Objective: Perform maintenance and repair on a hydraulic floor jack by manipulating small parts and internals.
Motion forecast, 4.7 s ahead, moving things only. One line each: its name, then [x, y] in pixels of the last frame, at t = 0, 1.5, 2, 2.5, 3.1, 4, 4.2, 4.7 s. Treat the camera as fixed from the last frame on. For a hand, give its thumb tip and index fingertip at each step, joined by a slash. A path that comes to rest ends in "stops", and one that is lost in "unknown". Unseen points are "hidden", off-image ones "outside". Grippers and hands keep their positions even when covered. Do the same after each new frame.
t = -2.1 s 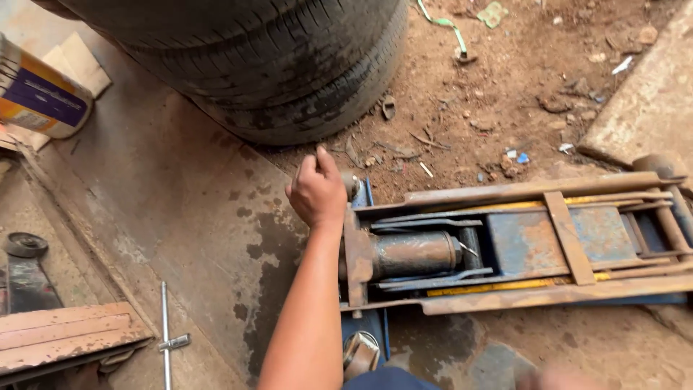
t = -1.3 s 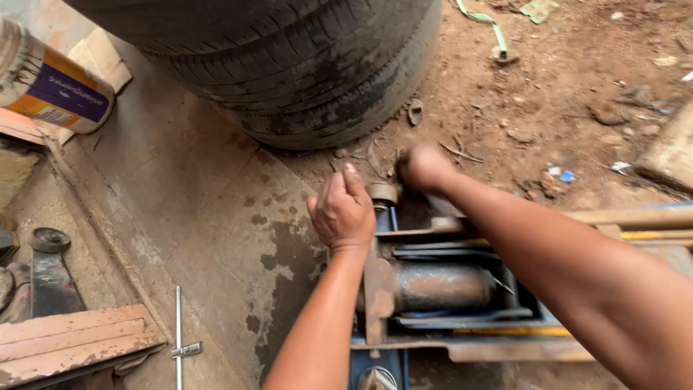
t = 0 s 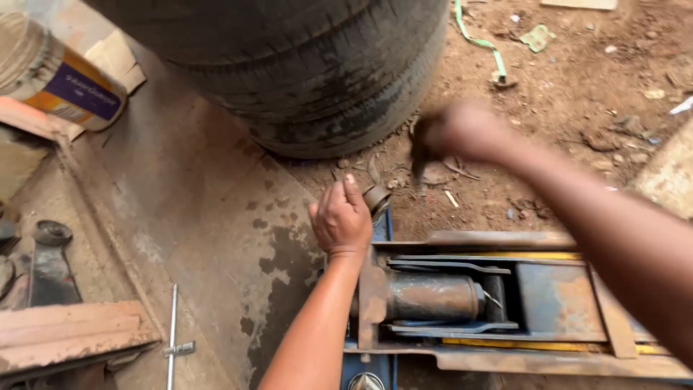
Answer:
blue rusty hydraulic floor jack: [520, 300] [520, 300] [520, 300] [514, 312] [505, 296] [525, 361] [523, 368] outside
heavy hammer with dark handle: [423, 141] [531, 373] outside outside hidden hidden hidden hidden
metal swivel caster wheel: [375, 200] [370, 241] [370, 241] [373, 239] [376, 209] [337, 297] [333, 302] [327, 310]
left hand: [348, 173]/[350, 188] [392, 368]/[387, 304] [347, 321]/[339, 305] [404, 237]/[377, 213] [389, 222]/[378, 198] [337, 283]/[322, 277] [336, 291]/[320, 285] [340, 308]/[310, 305]
right hand: [430, 149]/[423, 135] [615, 378]/[586, 339] unknown

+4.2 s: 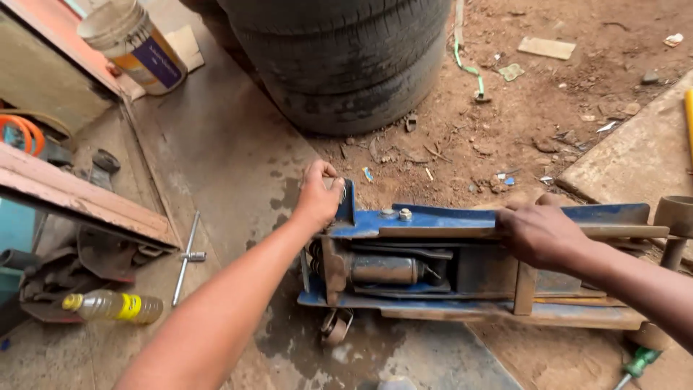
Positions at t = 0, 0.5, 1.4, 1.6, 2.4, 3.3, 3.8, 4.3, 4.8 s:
left hand: [339, 177]/[329, 170] [341, 183]/[321, 176] [334, 203]/[304, 195] [344, 221]/[316, 180] [357, 216]/[347, 196] [328, 183]/[308, 199] [304, 243]/[292, 260] [327, 329]/[307, 320] [339, 347]/[317, 325]
right hand: [504, 241]/[502, 227] [458, 192]/[477, 195] [443, 220]/[468, 218] [444, 220]/[467, 216] [444, 222]/[467, 218] [444, 223]/[463, 219] [444, 224]/[465, 222] [447, 225]/[464, 224] [450, 222]/[463, 222]

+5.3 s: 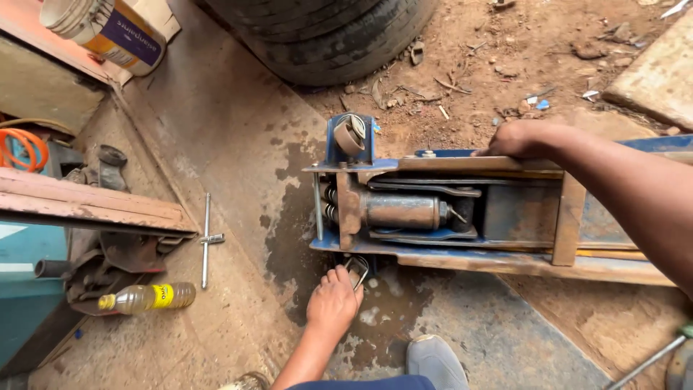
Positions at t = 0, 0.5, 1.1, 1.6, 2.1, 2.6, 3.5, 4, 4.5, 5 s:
metal swivel caster wheel: [354, 272] [355, 265] [356, 264] [355, 265] [362, 265] [373, 260] [365, 253] [358, 254] stops
left hand: [362, 287]/[341, 272] [341, 281]/[350, 265] [337, 287]/[350, 258] [363, 275]/[334, 267] [356, 253]/[346, 276] [375, 273]/[356, 251] [349, 275]/[351, 246] [363, 267]/[346, 251] [373, 264]/[335, 266] [367, 264]/[337, 259]
right hand: [481, 157]/[496, 156] [480, 150]/[484, 153] [479, 153]/[487, 155] [477, 150]/[492, 151] [478, 153]/[491, 153] [475, 155]/[491, 155] [479, 151]/[476, 155] [483, 153]/[481, 156] stops

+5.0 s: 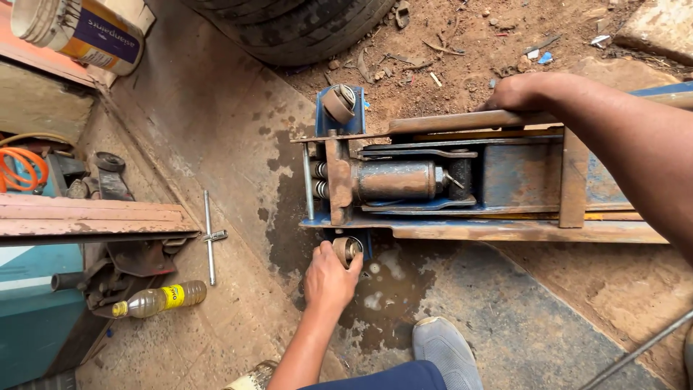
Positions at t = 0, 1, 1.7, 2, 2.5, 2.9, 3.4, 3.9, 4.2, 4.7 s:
left hand: [361, 255]/[330, 251] [336, 241]/[346, 274] [338, 257]/[352, 278] [363, 267]/[351, 244] [358, 277]/[328, 248] [348, 248]/[327, 253] [359, 276]/[359, 251] [358, 269]/[358, 251] [350, 242]/[328, 254] [355, 273]/[342, 238]
right hand: [482, 110]/[484, 113] [486, 106]/[490, 111] [483, 108]/[485, 113] [486, 108]/[484, 112] [489, 105]/[485, 109] [491, 108]/[488, 109] [492, 108]/[487, 112] [492, 106]/[484, 111] [490, 108]/[482, 113] [498, 100]/[491, 104]

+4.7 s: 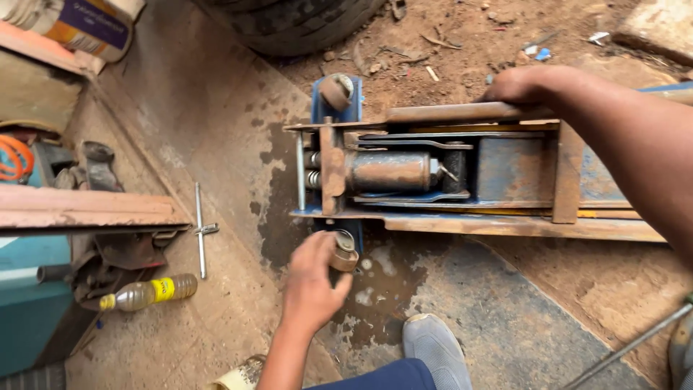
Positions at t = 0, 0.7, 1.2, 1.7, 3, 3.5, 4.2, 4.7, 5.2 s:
blue rusty hydraulic floor jack: [482, 171] [484, 172] [475, 160] [461, 178] [436, 196] stops
metal swivel caster wheel: [342, 251] [334, 246] [329, 240] [322, 236] [306, 243] [293, 254] [303, 251] [307, 255] [311, 258]
left hand: [343, 269]/[329, 234] [319, 231]/[312, 260] [327, 272]/[320, 252] [307, 267]/[306, 237] [302, 255]/[295, 235] [305, 261]/[305, 247] [294, 239]/[312, 231] [287, 240]/[312, 229] [286, 241]/[318, 232]
right hand: [485, 100]/[478, 103] [474, 96]/[493, 93] [479, 79]/[486, 78] [389, 219]/[386, 210] [319, 262]/[320, 263] [297, 284]/[297, 247] [312, 260]/[311, 247] [285, 280]/[295, 251] [275, 273]/[299, 238]

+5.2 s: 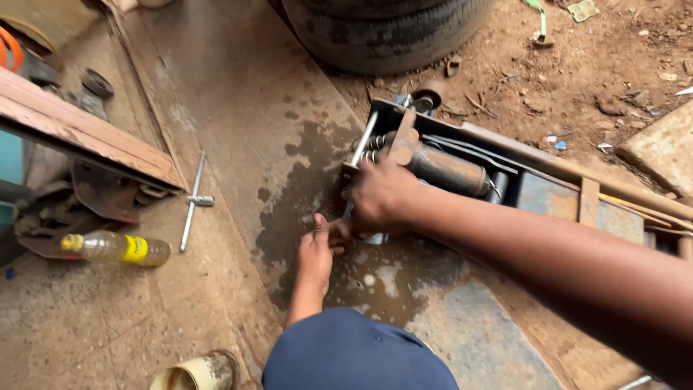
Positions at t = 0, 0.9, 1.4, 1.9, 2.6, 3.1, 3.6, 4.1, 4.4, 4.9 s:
left hand: [320, 217]/[342, 224] [318, 216]/[341, 224] [320, 215]/[343, 223] [327, 214]/[344, 219] [333, 223]/[354, 215] [358, 229]/[361, 214] [360, 229]/[364, 216] [373, 231]/[380, 224] [454, 234]/[453, 244] [447, 238]/[442, 237]
right hand: [334, 231]/[356, 211] [323, 229]/[345, 218] [341, 218]/[365, 211] [367, 225]/[365, 205] [366, 225]/[374, 211] [378, 227]/[361, 198] [360, 208]/[377, 191] [384, 231]/[386, 210] [390, 227]/[389, 208] [376, 236]/[384, 218]

